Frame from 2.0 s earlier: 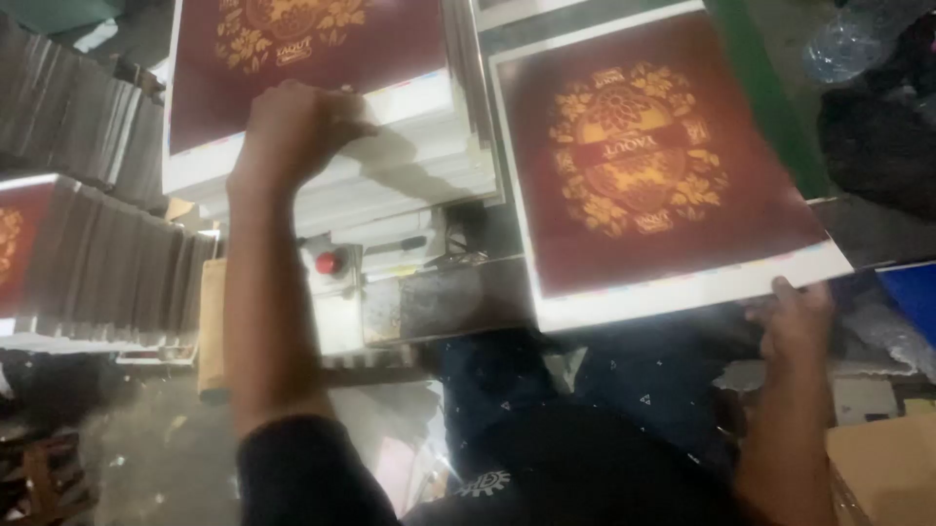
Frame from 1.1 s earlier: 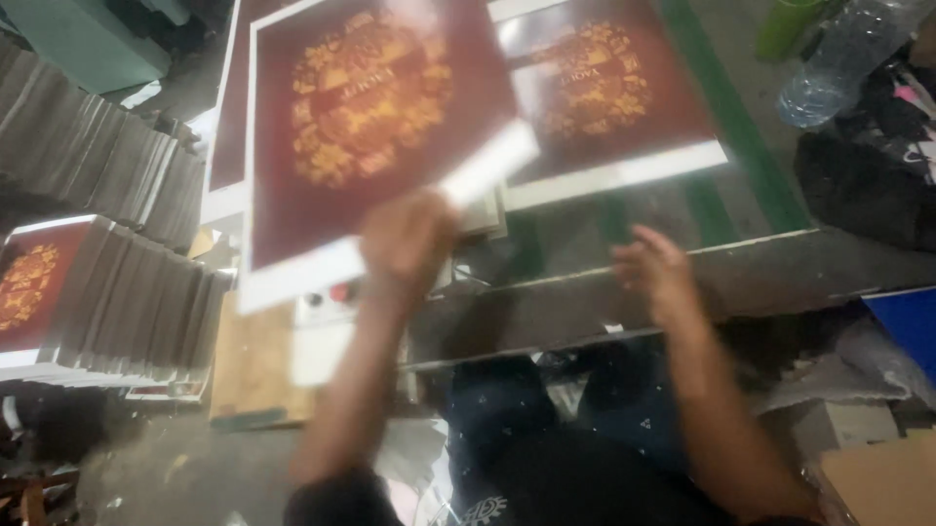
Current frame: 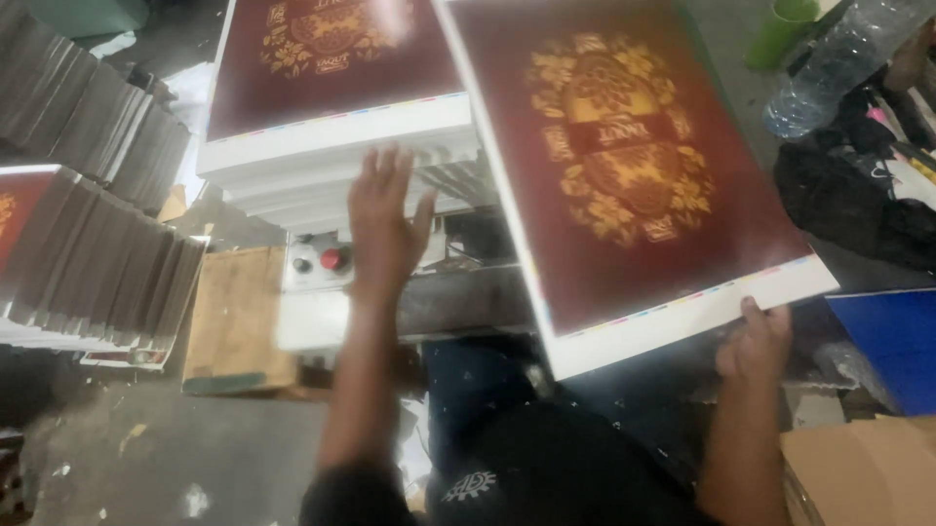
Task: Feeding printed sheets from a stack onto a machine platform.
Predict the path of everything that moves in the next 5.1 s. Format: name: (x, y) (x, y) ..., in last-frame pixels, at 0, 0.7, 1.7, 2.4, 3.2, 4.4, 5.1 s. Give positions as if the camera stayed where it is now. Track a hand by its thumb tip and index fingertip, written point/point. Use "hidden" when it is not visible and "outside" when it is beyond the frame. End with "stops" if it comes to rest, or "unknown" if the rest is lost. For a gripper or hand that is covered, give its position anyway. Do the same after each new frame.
maroon and gold printed sheet: (617, 137) (600, 127) outside hidden hidden hidden hidden
maroon and gold printed sheet: (329, 29) (310, 5) outside (611, 122) (583, 74) hidden hidden
maroon and gold printed sheet: hidden hidden (248, 5) (248, 5) outside (590, 102) (595, 126)
maroon and gold printed sheet: hidden hidden hidden hidden hidden (329, 17) (328, 40)
left hand: (433, 196)/(411, 156) (398, 149)/(378, 147) (558, 227)/(548, 212) (425, 139)/(385, 88) (382, 104)/(386, 98) (426, 157)/(376, 103) (372, 99)/(373, 98)
right hand: (744, 296)/(754, 273) (695, 229)/(701, 222) (575, 245)/(560, 231) (725, 291)/(726, 272) (670, 184)/(671, 180) (723, 263)/(730, 245) (701, 231)/(715, 219)

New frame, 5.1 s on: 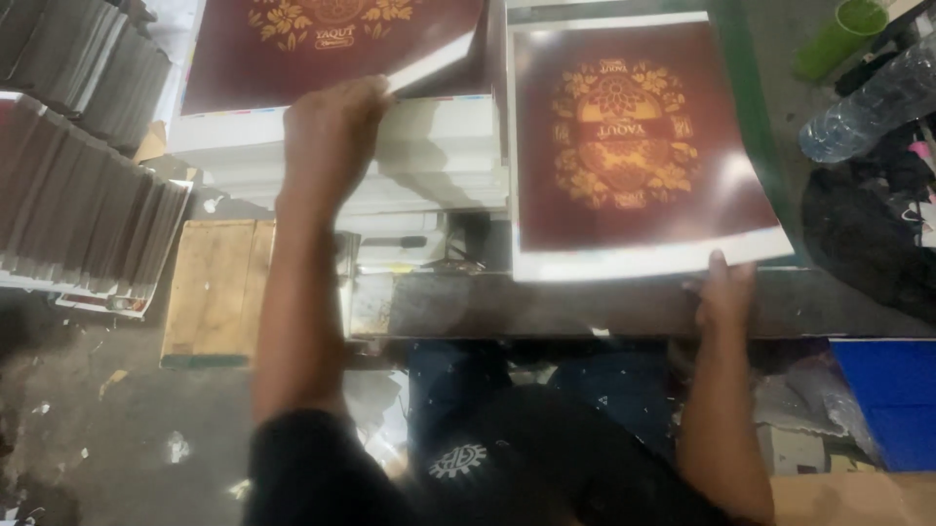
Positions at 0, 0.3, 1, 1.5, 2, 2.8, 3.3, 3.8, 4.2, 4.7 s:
maroon and gold printed sheet: (624, 133) (617, 84) (710, 34) hidden hidden hidden hidden hidden hidden hidden
maroon and gold printed sheet: (336, 18) (331, 3) (506, 32) (634, 132) (635, 148) (651, 54) hidden hidden hidden hidden
maroon and gold printed sheet: hidden hidden (339, 27) (339, 27) (339, 27) (423, 7) (552, 60) (654, 139) (632, 161) (615, 93)
maroon and gold printed sheet: hidden hidden hidden hidden hidden (324, 29) (324, 29) (324, 29) (336, 45) (317, 36)
left hand: (383, 93)/(385, 92) (378, 90)/(379, 91) (607, 301)/(601, 261) (441, 157)/(388, 92) (421, 142)/(396, 128) (536, 190)/(525, 185) (532, 228)/(512, 185) (407, 147)/(384, 93) (376, 90)/(382, 94) (367, 90)/(375, 94)
right hand: (715, 253)/(732, 240) (703, 180)/(702, 178) (634, 250)/(623, 245) (742, 303)/(755, 279) (720, 275)/(730, 264) (627, 249)/(624, 226) (697, 265)/(699, 251) (761, 331)/(766, 304) (721, 301)/(725, 289) (712, 208)/(710, 208)

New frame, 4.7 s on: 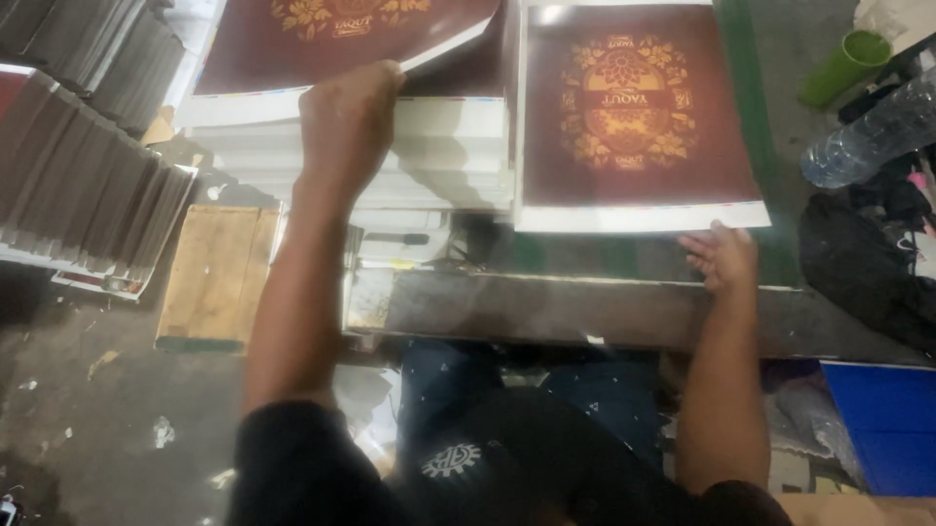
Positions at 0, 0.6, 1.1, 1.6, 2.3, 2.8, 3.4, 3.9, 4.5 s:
maroon and gold printed sheet: (626, 102) (703, 51) hidden hidden hidden hidden hidden hidden hidden
maroon and gold printed sheet: (351, 18) (518, 32) (612, 132) (639, 180) (623, 97) (623, 97) hidden hidden hidden
maroon and gold printed sheet: hidden (285, 24) (285, 24) (360, 50) (350, 22) (488, 33) (637, 121) (635, 179) (621, 100)
maroon and gold printed sheet: hidden hidden hidden hidden hidden (269, 32) (269, 32) (364, 46) (372, 36)
left hand: (390, 79)/(396, 83) (599, 267)/(602, 245) (443, 130)/(417, 79) (413, 105)/(389, 118) (398, 81)/(384, 81) (598, 262)/(588, 237) (433, 154)/(389, 96) (425, 158)/(414, 147) (404, 156)/(404, 155)
right hand: (715, 222)/(713, 221) (629, 245)/(615, 235) (732, 311)/(743, 288) (736, 323)/(754, 307) (701, 271)/(720, 259) (612, 260)/(602, 238) (750, 323)/(762, 299) (731, 326)/(737, 313) (703, 248)/(706, 239)

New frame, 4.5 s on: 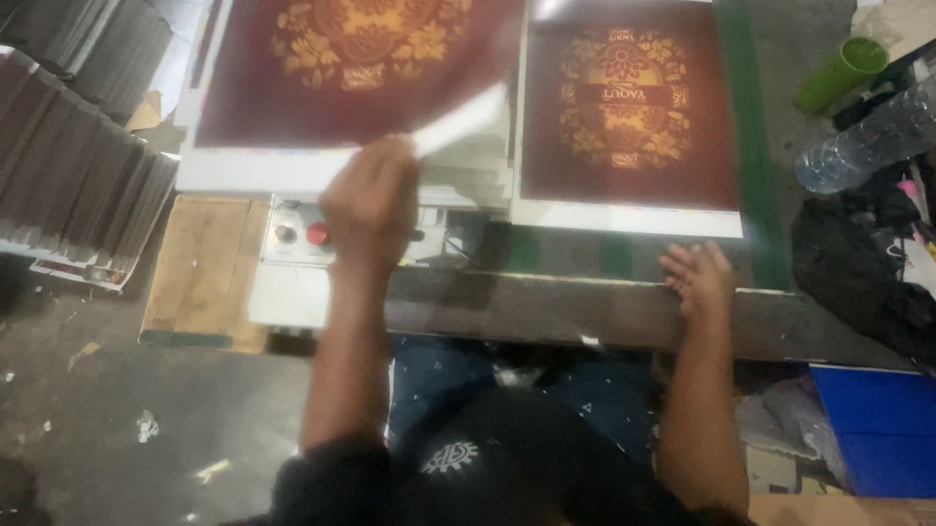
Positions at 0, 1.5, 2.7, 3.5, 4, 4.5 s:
maroon and gold printed sheet: (373, 22) (630, 189) hidden hidden hidden hidden
maroon and gold printed sheet: hidden (351, 29) (520, 37) (643, 196) (628, 151) (661, 99)
maroon and gold printed sheet: hidden hidden (291, 17) (359, 18) (396, 32) (456, 33)
left hand: (402, 148)/(402, 148) (431, 129)/(404, 100) (602, 286)/(595, 238) (427, 107)/(413, 95) (478, 140)/(465, 144) (565, 239)/(540, 229)
right hand: (697, 249)/(700, 240) (727, 337)/(733, 318) (651, 255)/(651, 235) (737, 350)/(747, 333) (708, 281)/(716, 268) (645, 273)/(644, 255)

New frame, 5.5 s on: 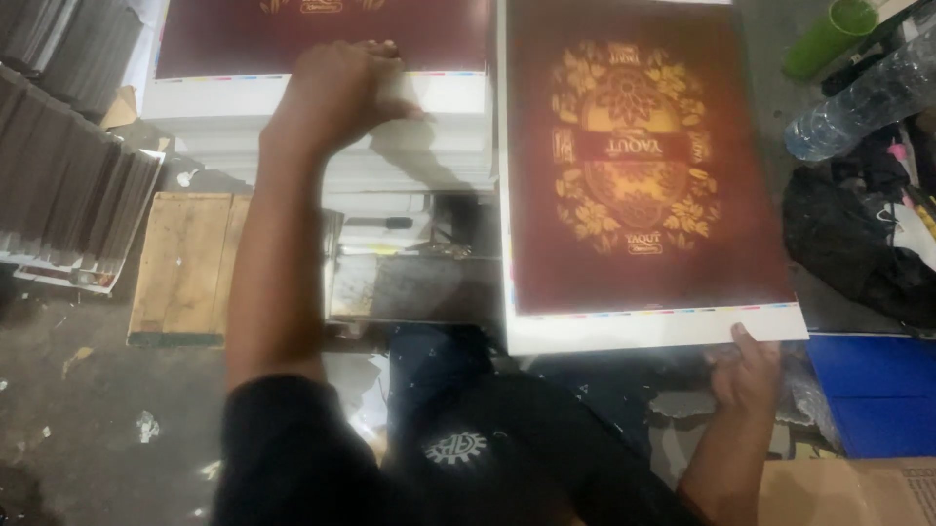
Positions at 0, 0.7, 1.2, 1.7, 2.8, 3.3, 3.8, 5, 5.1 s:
maroon and gold printed sheet: (633, 149) (618, 139) (650, 78) hidden hidden hidden hidden hidden hidden
maroon and gold printed sheet: (322, 18) (360, 21) (413, 13) (537, 46) (613, 155) (638, 93) hidden hidden hidden
maroon and gold printed sheet: hidden (183, 38) (183, 38) (183, 38) (340, 17) (382, 14) (507, 34) (614, 158) (614, 144)
maroon and gold printed sheet: hidden hidden hidden hidden (175, 40) (175, 40) (175, 40) (338, 20) (357, 25)
left hand: (416, 115)/(389, 74) (465, 122)/(451, 137) (553, 222)/(530, 225) (565, 244)/(553, 204) (406, 87)/(407, 102) (518, 219)/(497, 218) (592, 280)/(579, 248) (415, 86)/(411, 107) (464, 130)/(452, 137)
right hand: (734, 324)/(744, 304) (708, 266)/(714, 254) (663, 250)/(666, 233) (681, 258)/(678, 248) (714, 293)/(720, 278) (681, 266)/(694, 250) (667, 258)/(674, 235) (705, 304)/(710, 288) (701, 284)/(708, 270)

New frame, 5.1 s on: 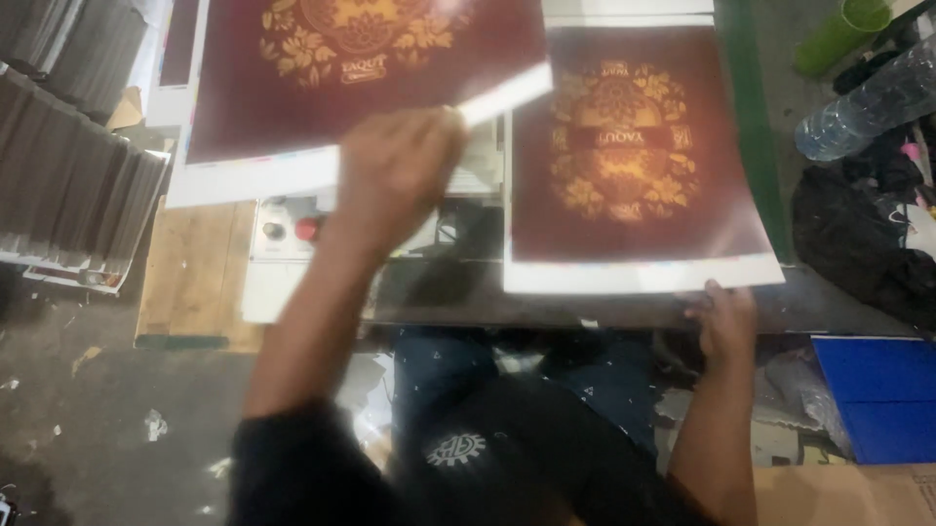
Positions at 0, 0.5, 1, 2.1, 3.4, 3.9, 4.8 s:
maroon and gold printed sheet: (622, 140) (656, 81) hidden hidden hidden hidden hidden
maroon and gold printed sheet: (361, 22) (410, 25) (536, 46) (623, 160) hidden hidden hidden
maroon and gold printed sheet: (175, 44) (175, 44) (175, 44) (345, 11) (519, 62) (641, 142) (620, 108)
maroon and gold printed sheet: hidden hidden hidden (171, 39) (171, 39) (171, 39) (358, 24)
left hand: (470, 128)/(457, 135) (569, 240)/(548, 242) (511, 208)/(505, 175) (402, 81)/(400, 109) (470, 174)/(464, 156) (416, 131)/(397, 74) (448, 137)/(442, 143)
right hand: (709, 282)/(717, 268) (658, 265)/(656, 237) (683, 274)/(687, 264) (720, 311)/(730, 294) (677, 260)/(683, 240) (745, 332)/(758, 303) (710, 230)/(716, 220)

